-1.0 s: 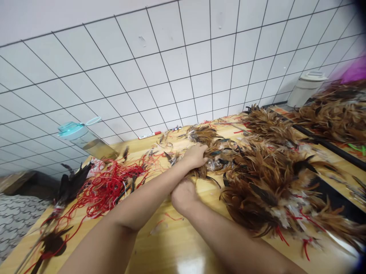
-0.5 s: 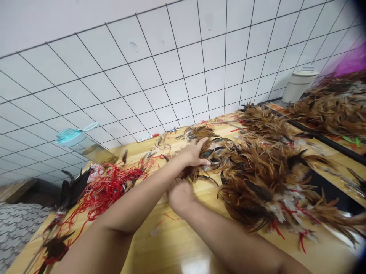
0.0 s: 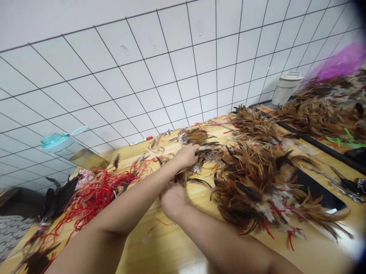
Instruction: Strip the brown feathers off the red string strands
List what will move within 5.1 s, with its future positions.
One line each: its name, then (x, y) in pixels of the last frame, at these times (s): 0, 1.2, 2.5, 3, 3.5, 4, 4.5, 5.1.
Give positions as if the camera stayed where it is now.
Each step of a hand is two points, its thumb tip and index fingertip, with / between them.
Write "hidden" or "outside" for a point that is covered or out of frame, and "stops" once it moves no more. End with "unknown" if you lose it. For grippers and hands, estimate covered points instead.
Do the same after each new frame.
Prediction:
pile of brown and white feathers on red string: (201, 160) (182, 167) (178, 166) (174, 167) (176, 167) (182, 157) (176, 160) (182, 159)

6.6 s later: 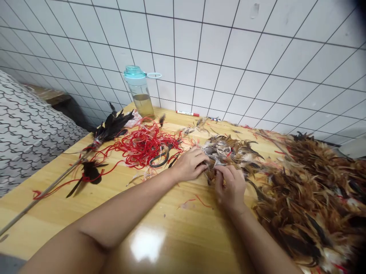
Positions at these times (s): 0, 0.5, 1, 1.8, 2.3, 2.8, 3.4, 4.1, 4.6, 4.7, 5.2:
small bunch of brown feathers with a dark tip: hidden hidden (217, 167) (212, 172) (220, 168) (221, 166) (216, 169) (212, 175) (210, 173) (210, 173) (220, 173)
left hand: (207, 166)/(209, 163) (205, 158)/(203, 161) (214, 164)/(211, 168) (213, 166)/(212, 166) (211, 173)/(208, 174) (203, 177)/(202, 180) (214, 164)/(211, 160) (217, 169)/(210, 167) (217, 167)/(208, 169) (217, 167)/(207, 168) (214, 177)/(211, 178)
right hand: (219, 172)/(214, 168) (219, 170)/(215, 168) (216, 171)/(216, 163) (208, 174)/(208, 179) (226, 162)/(222, 166) (224, 163)/(220, 168) (220, 166)/(215, 171) (210, 170)/(212, 179) (208, 172)/(207, 179) (208, 172)/(206, 179) (225, 164)/(221, 169)

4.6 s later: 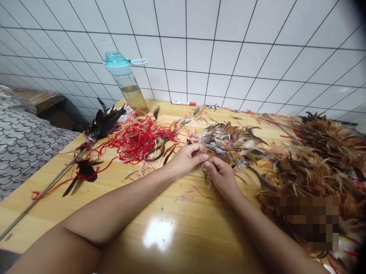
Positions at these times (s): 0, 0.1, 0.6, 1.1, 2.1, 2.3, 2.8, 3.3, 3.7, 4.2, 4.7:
small bunch of brown feathers with a dark tip: (207, 164) (206, 163) (217, 162) (233, 171) (226, 171) (226, 171) (233, 160) (231, 159) (231, 161) stops
left hand: (213, 156)/(204, 159) (212, 156)/(203, 158) (211, 167)/(209, 168) (215, 191)/(211, 183) (225, 177)/(218, 176) (223, 177)/(219, 177) (209, 162)/(218, 161) (208, 157)/(213, 158) (214, 158)/(210, 159) (225, 169)/(217, 167) (224, 176)/(220, 172)
right hand: (205, 162)/(204, 169) (205, 163)/(204, 170) (222, 153)/(218, 159) (243, 166)/(239, 172) (223, 181)/(221, 189) (221, 182)/(220, 190) (230, 176)/(227, 182) (229, 177)/(226, 182) (230, 176)/(225, 182) (225, 178)/(224, 185) (222, 181)/(222, 187)

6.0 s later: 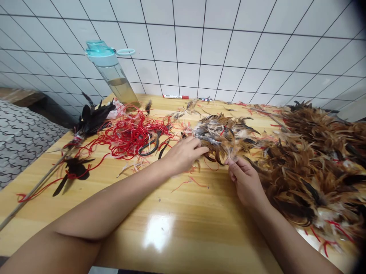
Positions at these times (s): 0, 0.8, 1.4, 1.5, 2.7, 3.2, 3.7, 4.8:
small bunch of brown feathers with a dark tip: (231, 151) (218, 158) (214, 156) (215, 157) (224, 170) (227, 153) (231, 151) (217, 163)
left hand: (198, 153)/(208, 152) (211, 152)/(205, 153) (209, 152)/(205, 152) (208, 153)/(206, 152) (220, 175)/(223, 170) (210, 159)/(209, 157) (213, 173)/(207, 174) (213, 171)/(203, 172)
right hand: (229, 159)/(226, 164) (219, 167)/(218, 174) (214, 170)/(216, 179) (215, 170)/(216, 179) (219, 170)/(217, 173) (225, 165)/(224, 167) (226, 163)/(223, 167) (213, 174)/(215, 183)

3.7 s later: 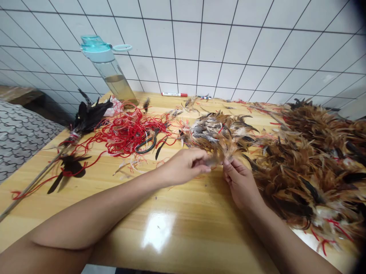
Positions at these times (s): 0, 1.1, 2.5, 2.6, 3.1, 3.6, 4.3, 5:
small bunch of brown feathers with a dark tip: (229, 148) (214, 160) (224, 144) (225, 144) (237, 137) (229, 142) (221, 146) (220, 146)
left hand: (210, 170)/(203, 171) (210, 168)/(200, 170) (189, 142)/(192, 142) (190, 142)/(192, 144) (194, 148)/(198, 145) (183, 141)/(194, 125) (175, 166)/(173, 167) (171, 142)/(178, 143)
right hand: (223, 160)/(221, 165) (209, 171)/(211, 181) (219, 162)/(217, 167) (221, 161)/(219, 165) (233, 155)/(229, 158) (226, 159)/(223, 164) (221, 162)/(218, 168) (218, 163)/(216, 168)

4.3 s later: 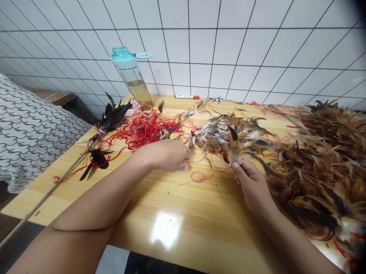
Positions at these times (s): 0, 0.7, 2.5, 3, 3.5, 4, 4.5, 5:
small bunch of brown feathers with a dark tip: (234, 147) (233, 147) (232, 148) (228, 154) (234, 147) (236, 147) (232, 148) (233, 149)
left hand: (187, 164)/(186, 165) (184, 141)/(191, 143) (220, 155)/(215, 155) (222, 161)/(219, 161) (218, 166)/(221, 166) (177, 146)/(180, 148) (198, 144)/(192, 144) (212, 149)/(207, 148)
right hand: (233, 162)/(230, 169) (231, 163)/(229, 169) (231, 165)/(226, 169) (225, 168)/(223, 173) (231, 165)/(230, 171) (233, 162)/(232, 169) (231, 165)/(230, 172) (229, 165)/(228, 172)

